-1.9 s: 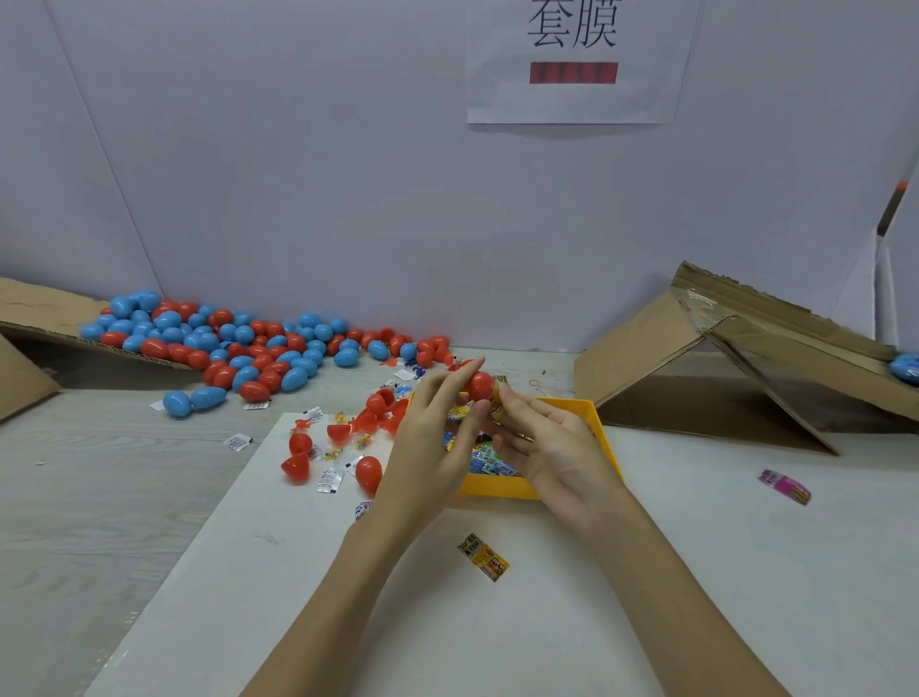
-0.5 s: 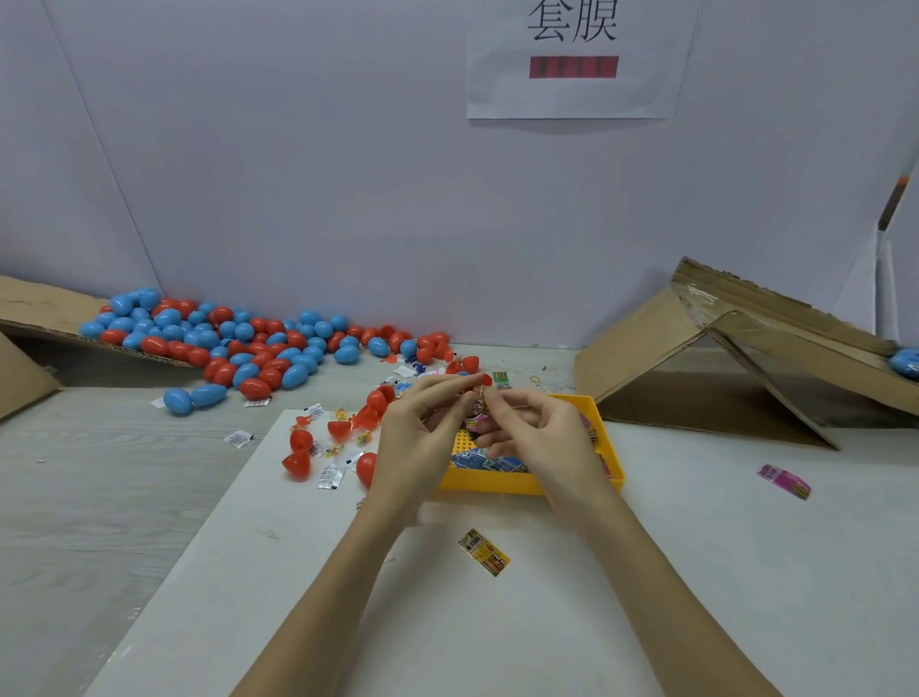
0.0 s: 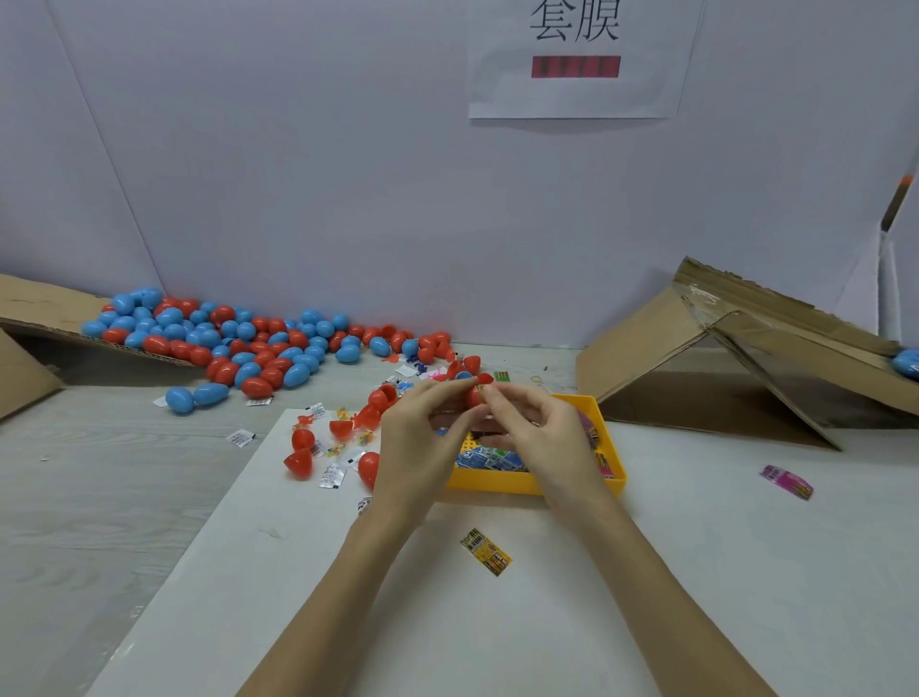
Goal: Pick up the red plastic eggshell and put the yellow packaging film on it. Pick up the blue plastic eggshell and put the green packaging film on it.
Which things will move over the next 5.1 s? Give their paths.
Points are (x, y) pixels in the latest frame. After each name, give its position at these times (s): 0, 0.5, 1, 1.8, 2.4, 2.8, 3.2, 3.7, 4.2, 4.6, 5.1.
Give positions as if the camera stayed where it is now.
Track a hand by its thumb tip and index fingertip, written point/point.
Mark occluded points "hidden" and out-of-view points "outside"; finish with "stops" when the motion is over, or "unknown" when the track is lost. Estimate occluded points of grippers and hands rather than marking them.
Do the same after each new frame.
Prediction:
red plastic egg: (478, 395) (489, 409) (483, 413) hidden hidden hidden hidden hidden hidden hidden hidden
blue plastic egg: (409, 348) (409, 348) (409, 348) (409, 348) (412, 346) (431, 344) (487, 396) (493, 408) (466, 382) (455, 385) (459, 383)
left hand: (479, 408)/(475, 375) (486, 429)/(492, 390) (489, 437)/(493, 387) (498, 437)/(490, 405) (402, 354)/(409, 335) (430, 341)/(429, 332) (472, 384)/(488, 384) (494, 407)/(491, 382) (464, 392)/(460, 373) (453, 392)/(447, 371) (457, 385)/(450, 370)
right hand: (489, 391)/(486, 382) (486, 406)/(489, 413) (478, 414)/(490, 404) (538, 392)/(518, 386) (525, 400)/(506, 399) (527, 399)/(508, 401) (509, 402)/(497, 376) (509, 390)/(507, 398) (501, 413)/(498, 406) (477, 453)/(481, 445) (507, 403)/(502, 409)

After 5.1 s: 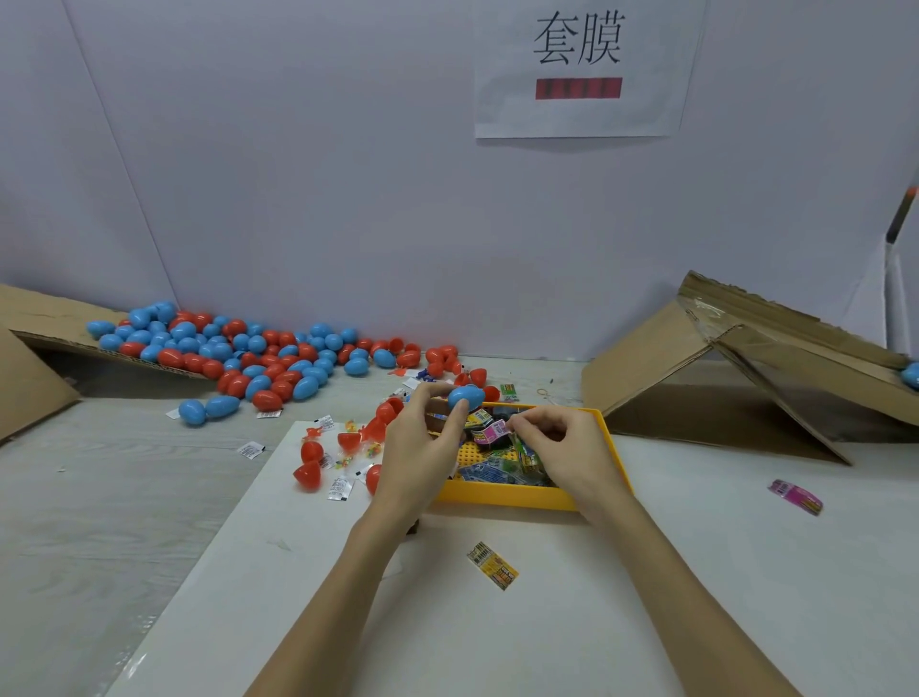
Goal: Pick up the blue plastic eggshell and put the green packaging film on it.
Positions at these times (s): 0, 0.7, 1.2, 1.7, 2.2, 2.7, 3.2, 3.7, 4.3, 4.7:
blue plastic egg: (465, 397) (524, 443) (507, 437) (505, 430) (484, 413) (481, 414) (486, 422) (485, 416) (485, 414) (491, 401)
green packaging film: (527, 453) hidden hidden (508, 400) (511, 412) (512, 413) (506, 413) (500, 407) (500, 406) (510, 395)
left hand: (464, 399)/(457, 384) (514, 436)/(521, 430) (504, 432)/(505, 423) (501, 422)/(503, 413) (479, 414)/(482, 393) (472, 417)/(475, 392) (487, 422)/(486, 398) (485, 422)/(484, 393) (485, 420)/(484, 391) (503, 421)/(488, 378)
right hand: (513, 416)/(508, 422) (515, 412)/(509, 411) (519, 417)/(512, 413) (516, 414)/(511, 408) (524, 408)/(513, 411) (526, 403)/(513, 408) (504, 417)/(506, 408) (502, 416)/(503, 397) (500, 417)/(498, 394) (508, 404)/(505, 387)

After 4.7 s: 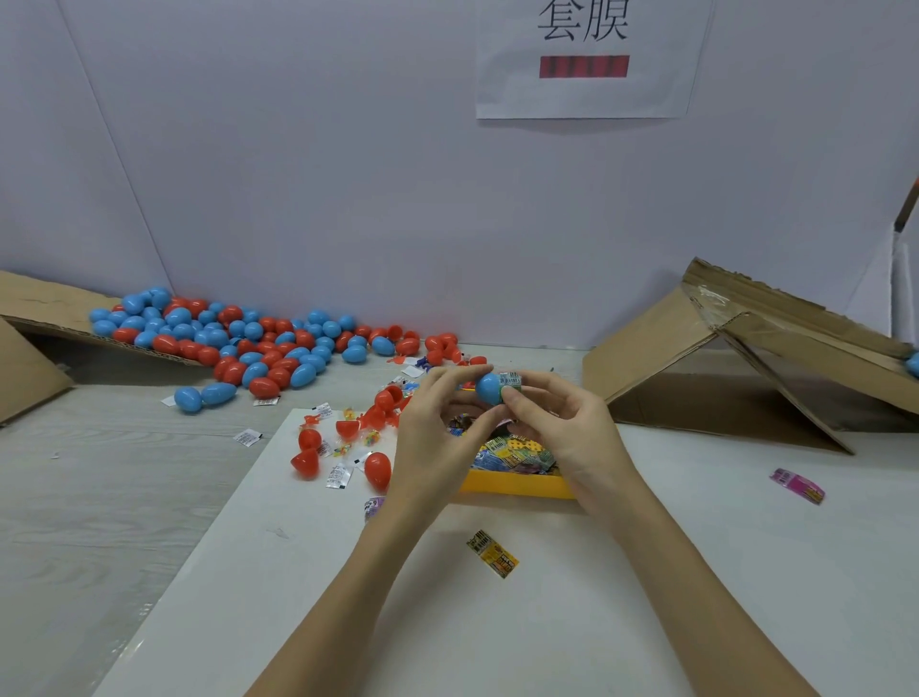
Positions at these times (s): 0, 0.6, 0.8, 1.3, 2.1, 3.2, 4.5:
green packaging film: (511, 382) (511, 395) (509, 398) (506, 401) (496, 393) (503, 391) (497, 386)
left hand: (504, 409)/(489, 365) (492, 398)/(492, 350) (491, 398)/(499, 361) (494, 393)/(502, 366) (473, 387)/(489, 363) (495, 403)/(487, 365) (492, 394)/(483, 365)
right hand: (509, 391)/(506, 374) (510, 382)/(485, 384) (509, 383)/(483, 387) (503, 389)/(480, 398) (512, 392)/(493, 385) (516, 385)/(484, 384) (512, 390)/(498, 367)

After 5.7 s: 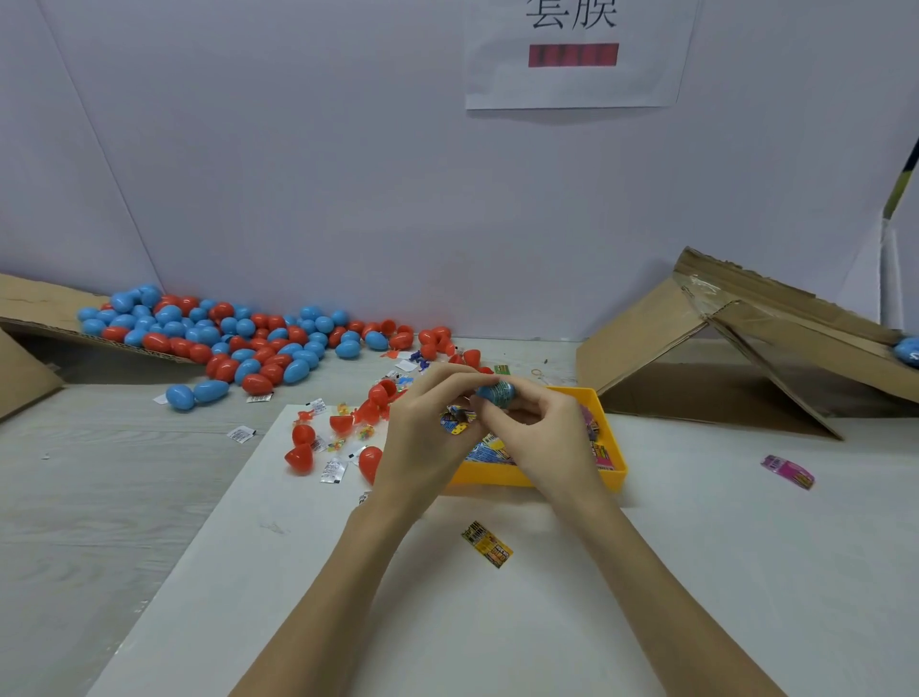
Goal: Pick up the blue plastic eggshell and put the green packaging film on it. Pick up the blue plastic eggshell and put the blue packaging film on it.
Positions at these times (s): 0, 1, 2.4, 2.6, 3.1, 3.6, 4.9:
blue plastic egg: (347, 349) (347, 349) (347, 349) (367, 357) (421, 380) (487, 408) (445, 384)
left hand: (487, 413)/(491, 374) (479, 409)/(483, 357) (431, 348)/(420, 318) (369, 342)/(367, 332) (407, 363)/(404, 346) (496, 418)/(485, 387) (441, 377)/(444, 373)
right hand: (476, 395)/(479, 373) (497, 386)/(493, 373) (530, 387)/(508, 390) (527, 388)/(507, 391) (525, 386)/(505, 393) (490, 405)/(482, 392) (506, 417)/(509, 411)

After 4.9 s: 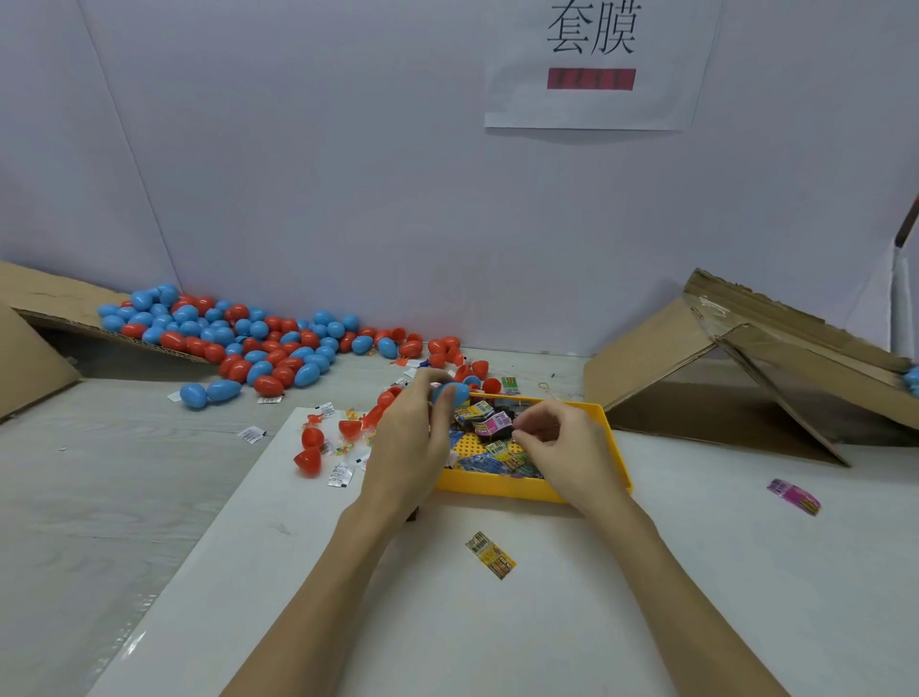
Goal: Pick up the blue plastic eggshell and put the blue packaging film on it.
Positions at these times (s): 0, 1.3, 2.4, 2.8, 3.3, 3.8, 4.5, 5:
blue plastic egg: (455, 394) (484, 409) (482, 412) (487, 410) (489, 409) (487, 397) stops
yellow-green packaging film: hidden (512, 411) (501, 402) (499, 394) (497, 395) (506, 394) (505, 408) (511, 403)
left hand: (452, 387)/(454, 383) (478, 399)/(483, 395) (475, 397)/(485, 393) (481, 405)/(488, 383) (482, 405)/(490, 386) (490, 403)/(483, 380) (500, 423)/(491, 363) (496, 409)/(500, 370)
right hand: (514, 428)/(516, 423) (511, 403)/(511, 416) (502, 413)/(499, 407) (508, 404)/(507, 386) (505, 407)/(504, 385) (505, 408)/(504, 378) (508, 403)/(498, 395) (511, 390)/(487, 397)

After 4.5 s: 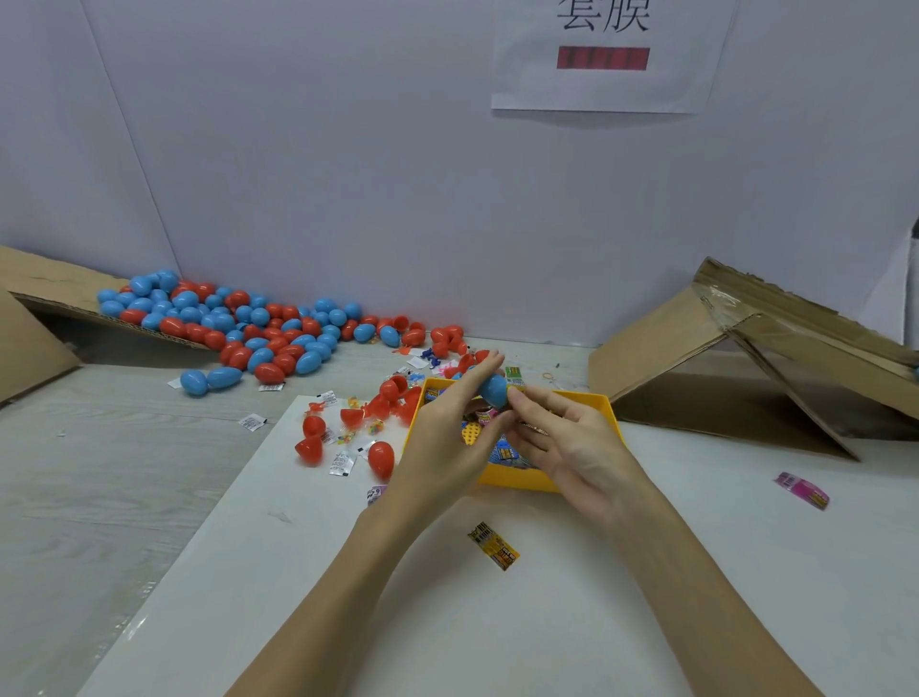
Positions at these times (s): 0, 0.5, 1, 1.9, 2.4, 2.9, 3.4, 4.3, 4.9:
blue plastic egg: (494, 389) (498, 383) (506, 388) (495, 393) (497, 410) (507, 406) (497, 403) hidden hidden
left hand: (505, 413)/(497, 352) (501, 399)/(506, 358) (502, 398)/(513, 360) (490, 396)/(493, 366) (499, 423)/(509, 384) (498, 426)/(506, 391) (496, 428)/(498, 389) (499, 431)/(488, 393) (323, 368)/(325, 355)
right hand: (513, 393)/(503, 384) (517, 379)/(491, 387) (515, 380)/(492, 387) (517, 392)/(499, 401) (500, 399)/(498, 401) (501, 403)/(498, 394) (492, 403)/(494, 393) (551, 389)/(529, 391) (543, 391)/(522, 396)

